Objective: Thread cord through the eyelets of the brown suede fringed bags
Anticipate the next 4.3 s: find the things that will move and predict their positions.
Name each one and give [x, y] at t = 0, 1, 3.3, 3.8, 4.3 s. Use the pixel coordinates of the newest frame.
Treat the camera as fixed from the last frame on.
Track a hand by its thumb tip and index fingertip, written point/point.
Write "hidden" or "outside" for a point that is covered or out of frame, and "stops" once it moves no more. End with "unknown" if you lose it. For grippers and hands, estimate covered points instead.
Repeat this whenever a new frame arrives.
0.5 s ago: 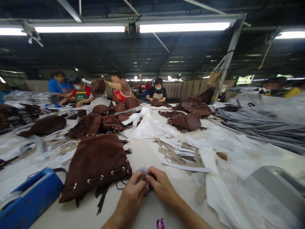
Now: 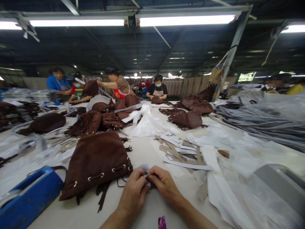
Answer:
coiled strap in translucent wrap: [145, 175] [145, 176] hidden hidden [151, 167]
left hand: [145, 185]/[148, 188] [140, 190]/[146, 185] unknown
right hand: [151, 176]/[149, 181] [150, 185]/[152, 194] outside outside unknown

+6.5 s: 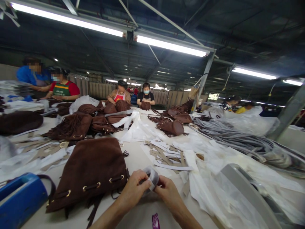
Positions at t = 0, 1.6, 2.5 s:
coiled strap in translucent wrap: [151, 178] [152, 192] [153, 160]
brown suede fringed bag with strap: [92, 172] [92, 172] [114, 165]
left hand: [149, 183]/[148, 187] [142, 188]/[146, 190] [112, 162]/[113, 167]
right hand: [152, 187]/[152, 187] [161, 193]/[160, 181] [111, 206]/[107, 190]

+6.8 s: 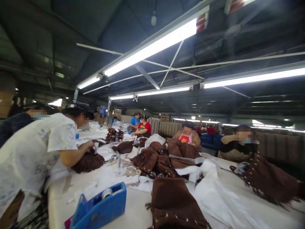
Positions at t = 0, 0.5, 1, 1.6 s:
brown suede fringed bag with strap: [174, 205] [174, 205] [181, 218] [178, 216]

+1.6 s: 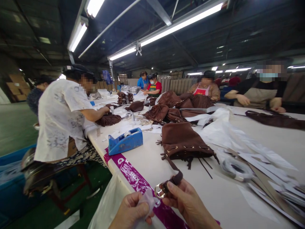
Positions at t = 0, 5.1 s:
right hand: [166, 182]/[166, 184] [168, 188]/[169, 183]

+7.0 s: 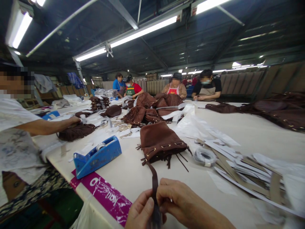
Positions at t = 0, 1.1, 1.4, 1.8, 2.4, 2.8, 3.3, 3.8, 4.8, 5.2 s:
brown suede fringed bag with strap: [161, 142] [158, 140] [159, 140] [159, 140] [158, 139] [159, 140] [156, 138] [155, 139] [155, 141] [157, 141]
translucent plastic strap sleeve: [156, 216] [157, 203] [158, 200] [160, 203] [164, 198] [168, 206] [183, 201] [182, 206] [181, 214] [182, 212]
left hand: [153, 196]/[158, 192] [157, 186]/[159, 196] [155, 194]/[154, 197] [159, 182]/[154, 184] [159, 167]/[159, 176] [161, 173]/[159, 175] [167, 165]/[163, 168] [169, 168]/[167, 169] [174, 199]/[170, 204] [170, 189]/[167, 197]
right hand: [164, 207]/[162, 213] [159, 189]/[164, 197] [160, 185]/[164, 193] [161, 193]/[165, 197] [167, 189]/[167, 188] [166, 183]/[167, 186] [179, 201]/[174, 185] [176, 186]/[175, 195] [173, 190]/[173, 178] [173, 190]/[173, 181]

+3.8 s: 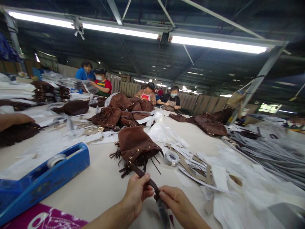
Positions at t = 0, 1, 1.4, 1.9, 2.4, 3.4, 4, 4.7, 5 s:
brown suede fringed bag with strap: [136, 146] [137, 148] [139, 149] [137, 148] [137, 147] [134, 151] stops
translucent plastic strap sleeve: [163, 213] [164, 223] [165, 220] [164, 224] [166, 226] [162, 212] [156, 203] [146, 182] [147, 186]
left hand: [149, 175]/[148, 178] [156, 209]/[153, 216] [153, 199]/[150, 208] [146, 181]/[142, 182] [152, 184]/[146, 185] [145, 172]/[146, 180] [149, 176]/[149, 184] [142, 168]/[145, 177] [143, 173]/[147, 180]
right hand: [157, 193]/[155, 203] [157, 199]/[153, 185] [157, 199]/[154, 189] [166, 216]/[159, 192] [167, 215]/[161, 208] [159, 197]/[159, 189] [154, 188]/[153, 183] [143, 172]/[141, 167] [144, 173]/[140, 167]

